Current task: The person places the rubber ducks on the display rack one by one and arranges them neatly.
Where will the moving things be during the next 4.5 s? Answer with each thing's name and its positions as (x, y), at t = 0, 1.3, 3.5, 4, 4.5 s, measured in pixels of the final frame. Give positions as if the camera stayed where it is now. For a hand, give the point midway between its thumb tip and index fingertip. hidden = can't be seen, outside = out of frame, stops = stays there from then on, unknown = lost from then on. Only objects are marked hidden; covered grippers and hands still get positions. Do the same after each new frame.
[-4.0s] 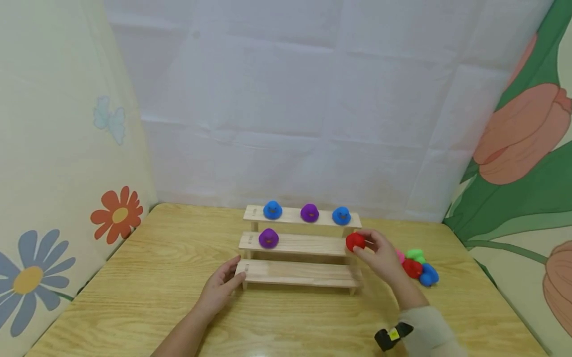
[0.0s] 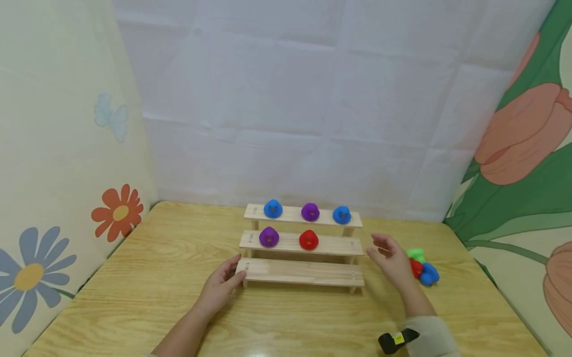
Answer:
pink rubber duck: hidden (397, 254) hidden hidden (383, 253)
right hand: (350, 240) (372, 245) unknown

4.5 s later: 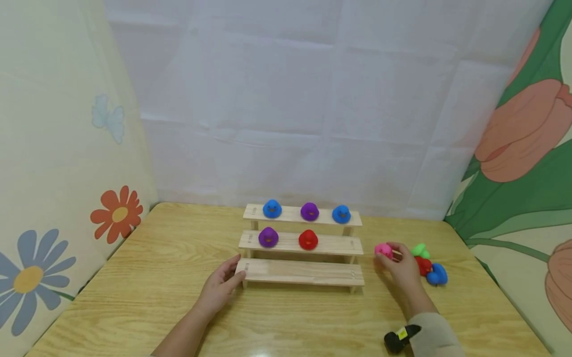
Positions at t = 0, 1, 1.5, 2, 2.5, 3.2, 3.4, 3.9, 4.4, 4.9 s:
pink rubber duck: (383, 252) (376, 242) (364, 242) (353, 242) (345, 241) (340, 242) stops
right hand: (363, 246) (355, 237) (344, 237) (333, 237) (325, 237) (320, 239) (319, 238) (320, 236) (336, 239) (356, 245)

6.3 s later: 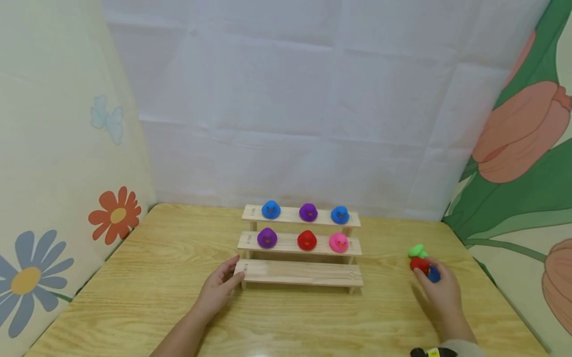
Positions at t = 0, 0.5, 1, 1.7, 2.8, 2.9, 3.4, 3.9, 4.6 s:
right hand: (399, 261) (406, 263) (403, 262) (408, 267) (411, 268) (410, 269) (404, 272) stops

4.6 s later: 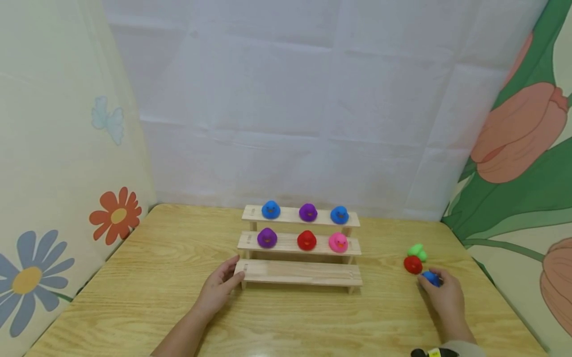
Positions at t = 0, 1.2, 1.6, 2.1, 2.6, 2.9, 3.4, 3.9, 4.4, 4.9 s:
blue rubber duck: (431, 279) (418, 272) (404, 267) (380, 265) (360, 267) (346, 268) (319, 269) (300, 270) (286, 267) (274, 267)
right hand: (404, 270) (396, 264) (383, 260) (359, 258) (339, 261) (324, 263) (297, 264) (279, 265) (265, 263) (252, 264)

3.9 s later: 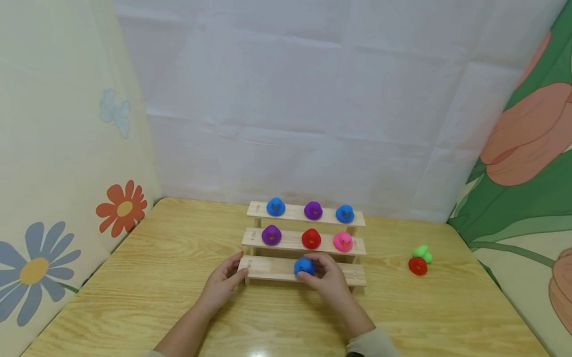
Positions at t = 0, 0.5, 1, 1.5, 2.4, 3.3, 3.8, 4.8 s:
blue rubber duck: (304, 268) (289, 265) (277, 264) (270, 265) stops
right hand: (282, 262) (269, 261) (256, 261) (247, 262) (245, 262) (251, 260) (269, 261) (308, 262)

